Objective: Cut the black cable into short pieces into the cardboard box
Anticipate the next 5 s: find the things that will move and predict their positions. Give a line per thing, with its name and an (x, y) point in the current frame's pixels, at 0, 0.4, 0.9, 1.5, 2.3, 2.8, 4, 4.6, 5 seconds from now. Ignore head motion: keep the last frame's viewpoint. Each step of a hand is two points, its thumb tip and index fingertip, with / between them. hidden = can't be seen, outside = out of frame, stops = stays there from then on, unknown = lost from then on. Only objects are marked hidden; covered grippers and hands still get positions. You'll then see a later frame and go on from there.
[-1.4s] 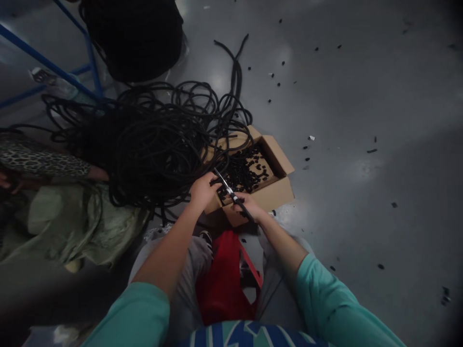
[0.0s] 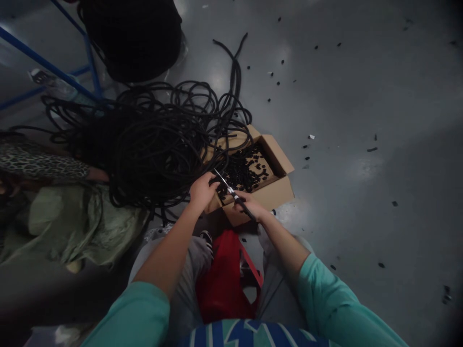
length of black cable: (213, 181) (215, 183) (209, 177) (205, 208) (205, 214) (202, 214) (204, 210) (210, 199) (208, 207)

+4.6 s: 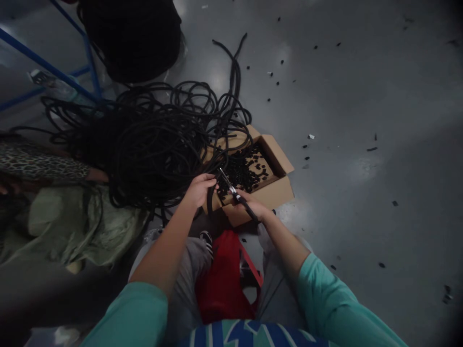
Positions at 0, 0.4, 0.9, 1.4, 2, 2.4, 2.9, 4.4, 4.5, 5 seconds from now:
length of black cable: (210, 200) (207, 207) (204, 210) (201, 217) (200, 220) (200, 218) (199, 217) (194, 225) (195, 225) (199, 228)
left hand: (217, 182)/(215, 178) (225, 182)/(222, 182) (222, 179)/(218, 182) (224, 185)/(223, 184) (221, 181)/(221, 186) (225, 185)/(224, 191) (222, 184)/(222, 191) (222, 187)/(218, 183) stops

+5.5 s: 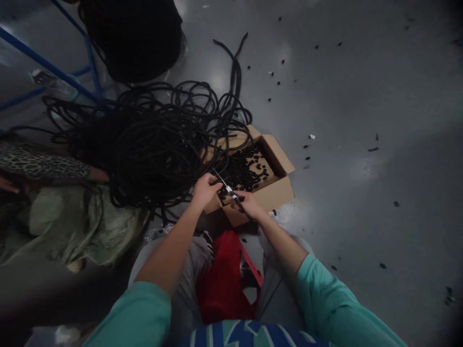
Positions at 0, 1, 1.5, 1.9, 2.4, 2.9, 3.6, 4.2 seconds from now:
black-handled scissors: (229, 190) (229, 189) (229, 189) (229, 189) (241, 183) (231, 192) stops
length of black cable: (213, 183) (210, 178) (210, 178) (211, 180) (204, 210) (208, 204) (211, 213) (203, 223)
right hand: (233, 206)/(228, 199) (232, 205)/(227, 191) (232, 204)/(227, 197) (233, 204)/(227, 198) (236, 197)/(234, 187) (235, 208)/(227, 193) (235, 206)/(228, 200) (232, 209)/(227, 194)

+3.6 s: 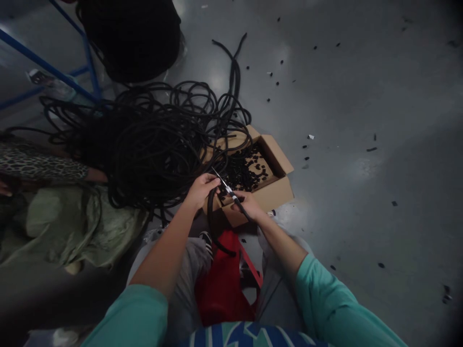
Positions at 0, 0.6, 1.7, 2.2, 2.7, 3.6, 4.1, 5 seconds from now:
black-handled scissors: (229, 190) (231, 192) (229, 193) (229, 193) (230, 190) (230, 188) (239, 185) (233, 188)
length of black cable: (210, 214) (202, 224) (201, 238) (195, 237) (190, 239) (199, 219) (202, 218) (211, 180)
left hand: (222, 180)/(217, 180) (223, 186)/(225, 185) (220, 186)/(222, 182) (219, 188)/(222, 189) (219, 180)/(218, 190) (220, 176)/(221, 185) (220, 178)/(223, 185) (215, 182)/(217, 176)
right hand: (234, 207)/(227, 200) (231, 210)/(226, 195) (231, 209)/(224, 200) (230, 208)/(224, 198) (230, 206)/(225, 199) (231, 204)/(226, 195) (242, 202)/(230, 195) (235, 206)/(227, 190)

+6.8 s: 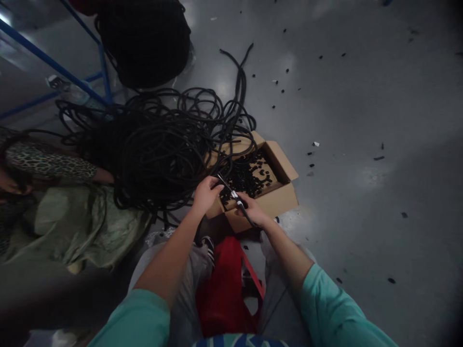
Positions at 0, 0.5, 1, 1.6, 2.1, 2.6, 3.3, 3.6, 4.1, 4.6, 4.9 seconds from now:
length of black cable: (216, 184) (216, 186) (216, 186) (214, 184) (214, 188) (217, 185) (220, 187) (222, 188) (223, 189) (225, 188) (222, 185)
left hand: (222, 186)/(221, 182) (223, 187)/(222, 184) (222, 187)/(222, 185) (219, 185)/(220, 181) (221, 188)/(222, 189) (220, 188)/(222, 182) (225, 181)/(223, 189) (223, 182)/(225, 189) (225, 182)/(228, 189) (226, 185)/(229, 190) (226, 186)/(228, 183)
right hand: (237, 212)/(231, 195) (236, 213)/(230, 195) (237, 211)/(229, 198) (233, 211)/(229, 204) (236, 214)/(229, 203) (235, 213)/(230, 206) (235, 213)/(230, 204) (235, 212)/(230, 203) (236, 210)/(231, 201) stops

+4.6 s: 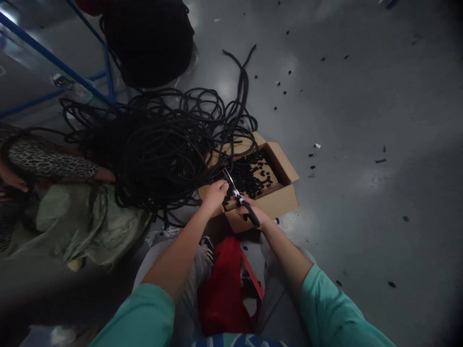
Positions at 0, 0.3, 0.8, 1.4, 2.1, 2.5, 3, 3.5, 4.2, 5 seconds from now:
length of black cable: (226, 188) (223, 185) (216, 182) (217, 183) (220, 186) (220, 185) (204, 222) (206, 222) (217, 182) (223, 188)
left hand: (227, 185)/(230, 190) (227, 185)/(229, 183) (224, 182)/(222, 177) (225, 185)/(222, 182) (227, 189)/(227, 187) (224, 186)/(226, 183) (222, 183)/(221, 177) (221, 179)/(221, 179) (227, 182)/(222, 180) (233, 188)/(232, 190)

